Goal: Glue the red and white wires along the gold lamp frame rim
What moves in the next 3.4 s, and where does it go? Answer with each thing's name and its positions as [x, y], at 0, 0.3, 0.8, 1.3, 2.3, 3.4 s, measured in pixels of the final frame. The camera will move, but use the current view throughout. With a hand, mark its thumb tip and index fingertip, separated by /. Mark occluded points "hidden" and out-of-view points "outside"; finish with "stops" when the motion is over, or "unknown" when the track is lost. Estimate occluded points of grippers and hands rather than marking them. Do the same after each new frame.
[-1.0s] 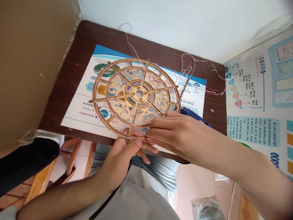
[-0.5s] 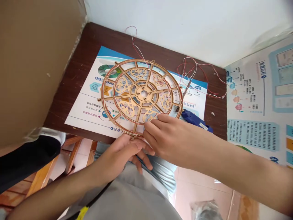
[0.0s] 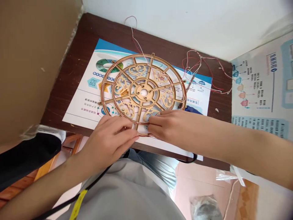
left hand: [134, 132]/[136, 135] [143, 128]/[138, 135] [145, 129]/[137, 135] [142, 129]/[137, 133] [146, 128]/[142, 135] [144, 147]/[145, 137]
right hand: [154, 130]/[152, 134] [153, 130]/[153, 134] [152, 130]/[155, 136] [153, 132]/[153, 134] [154, 130]/[152, 135] [150, 137]/[152, 138]

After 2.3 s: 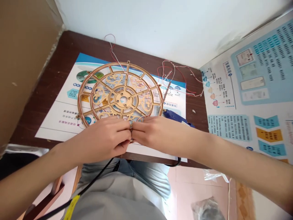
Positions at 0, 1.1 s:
left hand: [129, 134]/[126, 142] [126, 154]/[129, 144]
right hand: [138, 136]/[137, 140] [135, 143]/[137, 144]

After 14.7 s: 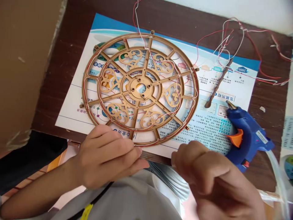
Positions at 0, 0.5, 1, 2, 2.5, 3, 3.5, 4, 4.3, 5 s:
left hand: [145, 157]/[140, 150] outside/[165, 183] [167, 215]/outside unknown

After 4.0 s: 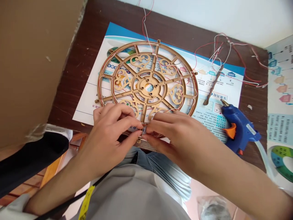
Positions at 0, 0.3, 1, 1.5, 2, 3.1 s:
left hand: [135, 126]/[139, 129] [134, 128]/[139, 130] [134, 129]/[139, 130] [134, 129]/[140, 131] [124, 123]/[132, 127] [132, 167]/[134, 165]
right hand: [144, 132]/[149, 141] [144, 132]/[146, 139] [146, 133]/[148, 139] [152, 137]/[148, 139] [156, 146]/[144, 140] [153, 142]/[151, 139]

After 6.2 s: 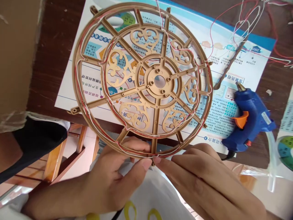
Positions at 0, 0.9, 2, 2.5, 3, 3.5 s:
gold round lamp frame with red and white wires: [158, 81] [154, 81] [153, 81] [151, 81] [146, 81] [147, 81]
left hand: [146, 159]/[163, 158] [147, 154]/[155, 152] [151, 158]/[158, 154] [152, 158]/[160, 155] [148, 152]/[154, 154] [150, 151]/[153, 158]
right hand: [160, 174]/[146, 165] [170, 165]/[153, 158] [168, 171]/[151, 164] [175, 173]/[152, 159] [179, 173]/[178, 169] [276, 155]/[246, 155]

